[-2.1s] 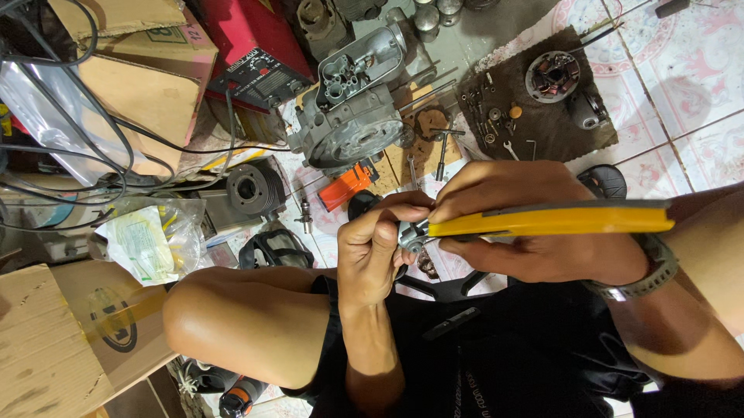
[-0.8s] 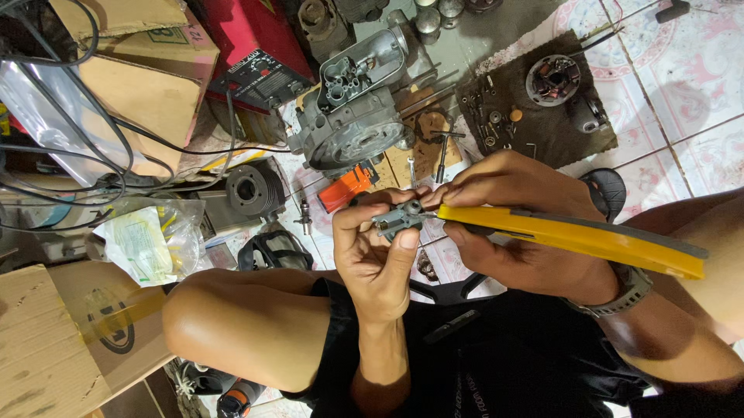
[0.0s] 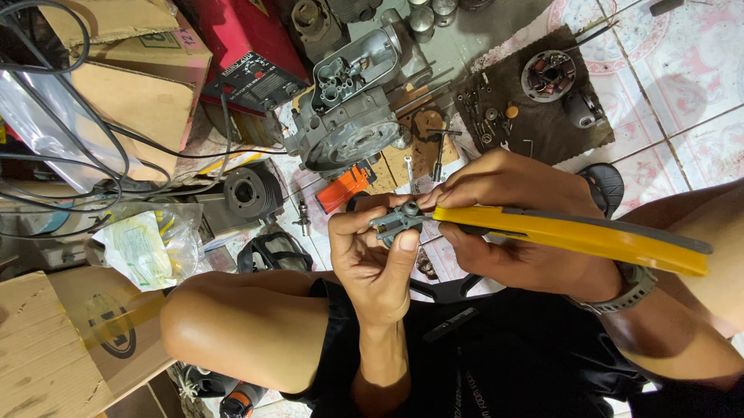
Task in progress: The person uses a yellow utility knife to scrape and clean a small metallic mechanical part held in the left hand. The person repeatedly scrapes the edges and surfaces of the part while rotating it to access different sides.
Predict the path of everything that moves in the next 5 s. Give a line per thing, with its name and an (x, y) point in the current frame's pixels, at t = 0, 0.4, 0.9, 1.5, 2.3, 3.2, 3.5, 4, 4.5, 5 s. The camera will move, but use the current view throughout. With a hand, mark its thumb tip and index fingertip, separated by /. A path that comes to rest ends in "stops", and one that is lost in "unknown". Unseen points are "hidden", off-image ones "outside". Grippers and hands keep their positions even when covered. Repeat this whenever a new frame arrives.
yellow utility knife: (566, 233) (562, 231) (558, 244) (558, 234) (561, 231) (571, 189) (570, 167) (572, 173) (565, 175) (568, 186)
small gray metal carburetor part: (398, 221) (398, 221) (397, 223) (396, 222) (399, 220) (393, 231) (389, 236) (389, 239) (387, 239) (389, 233)
left hand: (411, 237)/(378, 218) (413, 237)/(378, 223) (412, 233)/(378, 225) (411, 234)/(378, 222) (414, 231)/(382, 221) (413, 235)/(384, 227) (417, 235)/(362, 226) (416, 242)/(359, 223) (412, 242)/(362, 227) (428, 242)/(363, 222)
right hand: (437, 226)/(441, 206) (435, 224)/(438, 202) (433, 224)/(437, 209) (431, 213)/(434, 202) (432, 213)/(435, 200) (452, 212)/(451, 185) (459, 204)/(454, 178) (459, 209)/(454, 187) (456, 211)/(452, 185) (456, 216)/(449, 192)

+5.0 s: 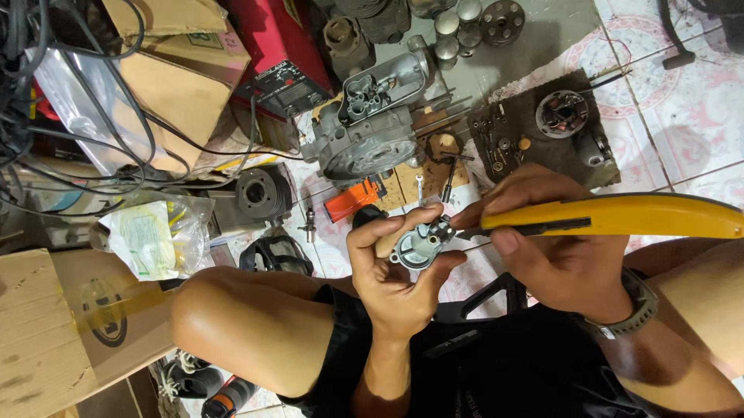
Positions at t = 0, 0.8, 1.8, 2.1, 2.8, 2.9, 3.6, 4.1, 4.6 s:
yellow utility knife: (608, 215) (609, 219) (612, 264) (591, 265) (550, 277) (546, 279) (526, 286) (547, 286) (594, 287)
small gray metal carburetor part: (421, 244) (422, 243) (427, 244) (431, 242) (433, 239) (433, 239) (433, 232) (435, 234) (443, 254)
left hand: (458, 256)/(398, 230) (460, 255)/(402, 233) (432, 273)/(409, 194) (430, 264)/(421, 211) (425, 270)/(416, 209) (429, 271)/(418, 208) (442, 264)/(422, 206) (434, 270)/(426, 205) (425, 276)/(437, 218)
right hand: (495, 233)/(489, 210) (494, 235)/(495, 210) (485, 255)/(497, 222) (488, 262)/(493, 226) (465, 253)/(471, 222) (467, 252)/(473, 222) (459, 252)/(467, 228) (462, 266)/(466, 234) (490, 269)/(491, 235)

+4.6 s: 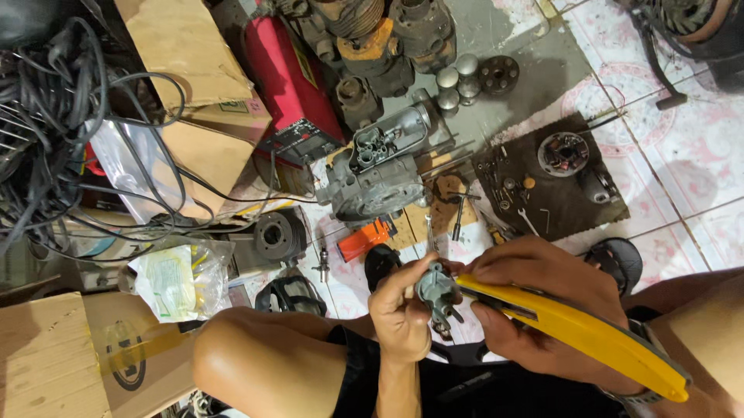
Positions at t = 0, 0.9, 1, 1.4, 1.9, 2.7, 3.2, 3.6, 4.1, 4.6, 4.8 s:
yellow utility knife: (570, 325) (535, 315) (527, 313) (521, 307) (535, 330) (537, 348) (572, 332) (571, 335) (554, 297) (541, 291) (540, 294)
small gray metal carburetor part: (438, 294) (432, 275) (430, 271) (430, 267) (428, 278) (434, 290) (432, 292) (433, 290) (421, 268) stops
left hand: (421, 315)/(433, 259) (415, 292)/(426, 252) (415, 287)/(426, 248) (410, 282)/(423, 247) (403, 288)/(429, 258) (409, 296)/(436, 266) (404, 297)/(434, 269) (406, 297)/(436, 266) (397, 273)/(420, 253) (397, 275)/(416, 247) (393, 273)/(414, 247)
right hand: (477, 308)/(476, 277) (462, 294)/(462, 264) (461, 291)/(457, 267) (456, 284)/(452, 260) (457, 305)/(460, 269) (460, 312)/(458, 281) (476, 314)/(473, 280) (476, 313)/(473, 278) (467, 291)/(466, 263) (460, 285)/(460, 262) (458, 290)/(457, 263)

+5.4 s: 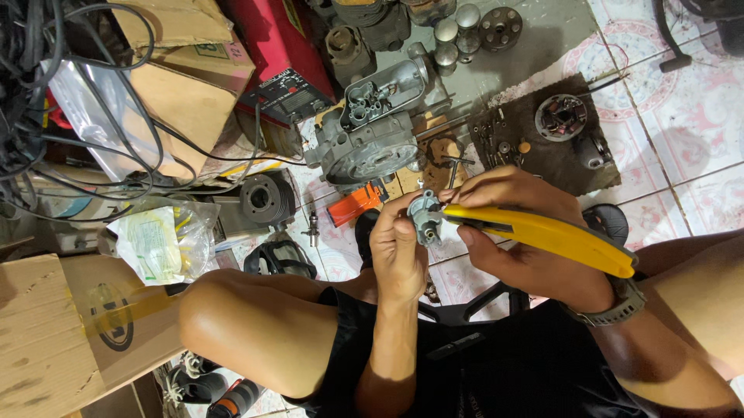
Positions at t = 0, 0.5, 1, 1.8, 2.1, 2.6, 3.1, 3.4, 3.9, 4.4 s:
yellow utility knife: (537, 230) (528, 223) (542, 226) (535, 255) (536, 256) (534, 255) (519, 282) (488, 312) (469, 310) (460, 309)
small gray metal carburetor part: (425, 216) (424, 213) (419, 210) (408, 222) (409, 223) (407, 223) (406, 227) (404, 230) (400, 224) (397, 222)
left hand: (402, 225)/(419, 197) (402, 221)/(420, 192) (399, 216)/(417, 192) (387, 218)/(417, 208) (388, 218)/(419, 200) (386, 219)/(414, 203) (394, 221)/(412, 208) (387, 223)/(409, 209) (379, 222)/(399, 204) (377, 219)/(397, 203)
right hand: (459, 229)/(457, 208) (452, 221)/(455, 204) (462, 225)/(465, 202) (455, 256)/(455, 226) (458, 258)/(456, 226) (457, 258)/(455, 226) (444, 268)/(456, 240) (446, 292)/(448, 268) (427, 285)/(440, 263) (423, 288)/(429, 268)

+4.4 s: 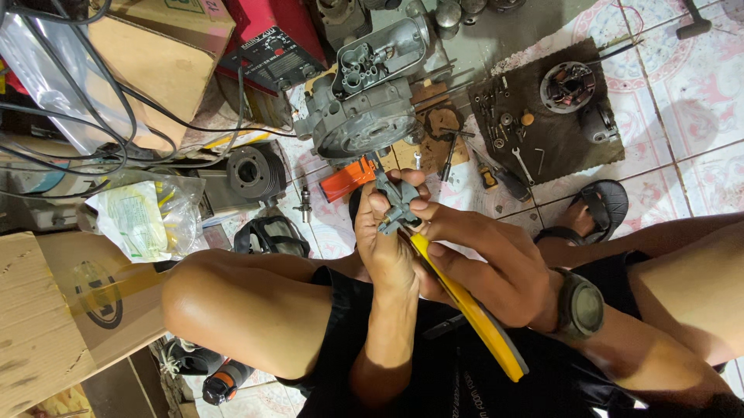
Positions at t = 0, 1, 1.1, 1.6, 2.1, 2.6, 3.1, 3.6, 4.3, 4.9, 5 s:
yellow utility knife: (467, 302) (475, 300) (512, 294) (569, 213) (570, 227) (564, 214) (557, 204) (562, 202) (558, 215) (553, 215) (553, 213)
small gray metal carburetor part: (398, 203) (404, 206) (400, 204) (420, 182) (412, 187) (428, 194) (433, 193) (431, 196) (429, 201) stops
left hand: (375, 201)/(398, 182) (385, 199)/(406, 184) (381, 201)/(397, 183) (425, 204)/(399, 194) (434, 214)/(386, 158) (432, 211)/(399, 188) (438, 211)/(410, 187) (440, 214)/(407, 196) (438, 219)/(408, 201) stops
right hand: (427, 278)/(434, 256) (428, 275)/(440, 259) (446, 265)/(467, 244) (493, 192)/(509, 171) (491, 204)/(518, 173) (483, 197)/(499, 171) (474, 195)/(489, 161) (467, 189)/(478, 168) (466, 207)/(470, 179) (462, 203)/(470, 184) (462, 205)/(464, 176)

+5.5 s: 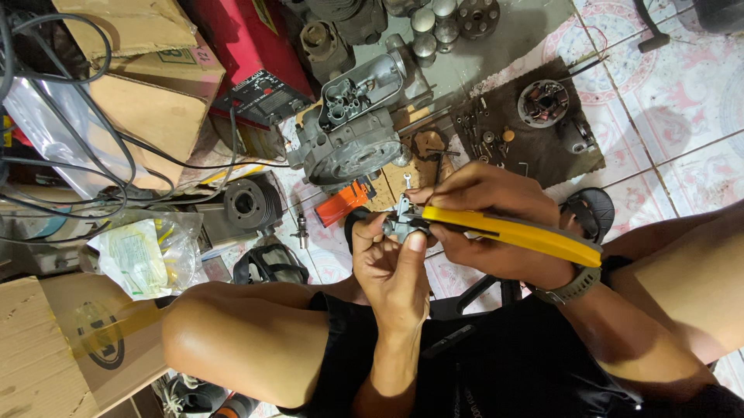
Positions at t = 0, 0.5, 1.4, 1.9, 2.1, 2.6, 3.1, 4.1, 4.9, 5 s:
yellow utility knife: (511, 230) (517, 226) (519, 237) (525, 236) (525, 236) (533, 247) (540, 259) (531, 251) (527, 243) (533, 245)
right hand: (430, 231)/(435, 204) (434, 220)/(434, 195) (435, 231)/(432, 214) (438, 228)/(436, 214) (439, 229)/(435, 213) (443, 234)/(441, 222) (448, 239)/(446, 235) (441, 237)/(440, 224) (440, 234)/(440, 218) (447, 227)/(441, 219)

